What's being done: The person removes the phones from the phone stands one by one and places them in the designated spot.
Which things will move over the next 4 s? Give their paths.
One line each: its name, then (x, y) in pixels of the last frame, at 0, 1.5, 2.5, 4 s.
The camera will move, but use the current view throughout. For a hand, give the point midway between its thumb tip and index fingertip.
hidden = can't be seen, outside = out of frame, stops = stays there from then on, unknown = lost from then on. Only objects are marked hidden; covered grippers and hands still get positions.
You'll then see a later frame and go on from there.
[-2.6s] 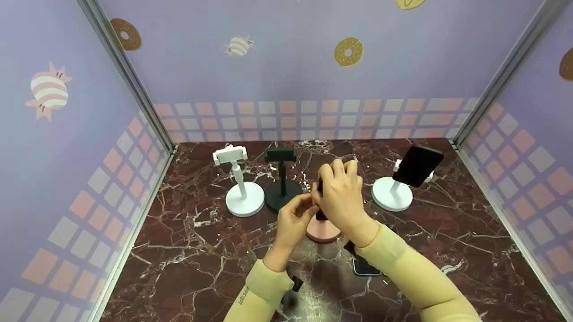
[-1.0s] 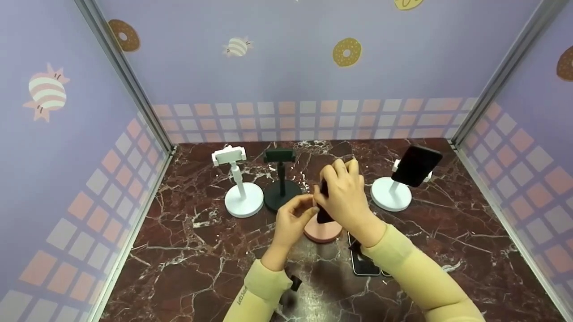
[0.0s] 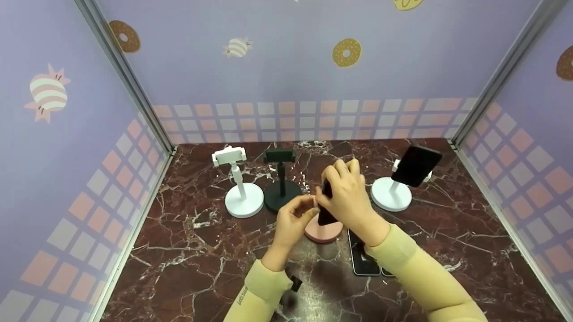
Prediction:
black smartphone with dark edges: (332, 200) (330, 205) (329, 203) (342, 186)
right hand: (320, 180) (319, 184) (318, 182) (341, 164)

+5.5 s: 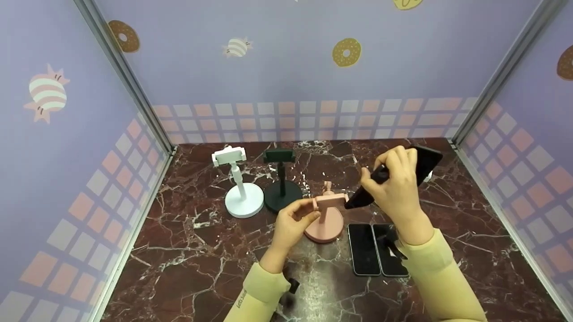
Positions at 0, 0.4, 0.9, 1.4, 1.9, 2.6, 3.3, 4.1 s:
black smartphone with dark edges: (368, 188) (371, 193) (378, 202) (392, 216) (407, 227) (429, 240) (435, 252) (428, 252)
pink phone stand: (326, 216) (326, 216) (326, 216) (327, 216) (327, 215) (327, 216) (328, 200) (325, 185)
left hand: (315, 203) (312, 202) (314, 195) (320, 194) (320, 192) (318, 191) (321, 177) (321, 163)
right hand: (369, 165) (372, 170) (376, 180) (389, 193) (400, 202) (414, 212) (420, 227) (412, 227)

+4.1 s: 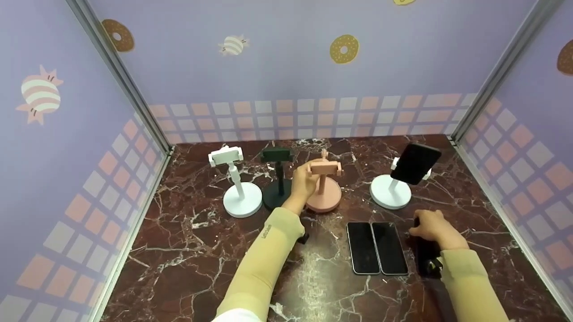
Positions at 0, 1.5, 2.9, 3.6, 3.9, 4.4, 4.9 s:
black smartphone with dark edges: (427, 250) (413, 247) stops
left hand: (320, 162) (318, 162) (318, 163) (318, 163) (317, 165) (317, 176) (347, 183)
right hand: (411, 225) (393, 221) (392, 220) (394, 221) (394, 221) (395, 218) (409, 195)

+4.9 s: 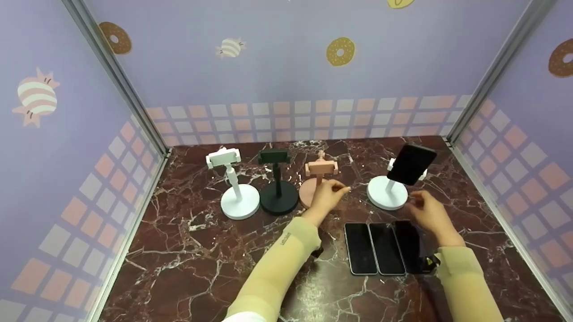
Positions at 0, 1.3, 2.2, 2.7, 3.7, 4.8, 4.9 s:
white phone stand: (390, 185) (390, 187) (389, 186) (384, 190) (359, 215) (320, 226) (320, 227)
black smartphone: (411, 165) (411, 166) (409, 165) (405, 161) (380, 174) (328, 201) (329, 202)
left hand: (344, 184) (392, 158) (388, 160) (384, 157) (355, 175) (307, 201) (308, 202)
right hand: (405, 196) (411, 171) (412, 169) (408, 168) (384, 184) (333, 203) (334, 205)

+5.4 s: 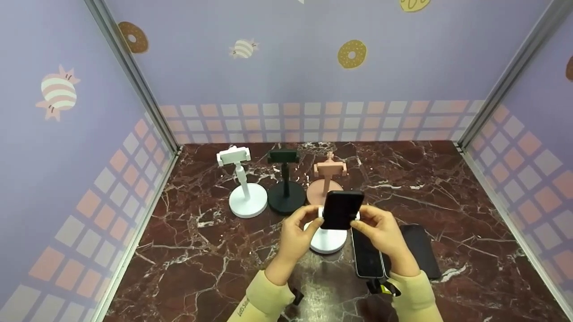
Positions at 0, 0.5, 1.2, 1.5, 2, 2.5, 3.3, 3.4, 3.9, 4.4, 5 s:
right hand: (346, 214) (347, 217) (355, 200) (343, 201) (320, 210) (321, 201) (325, 198) stops

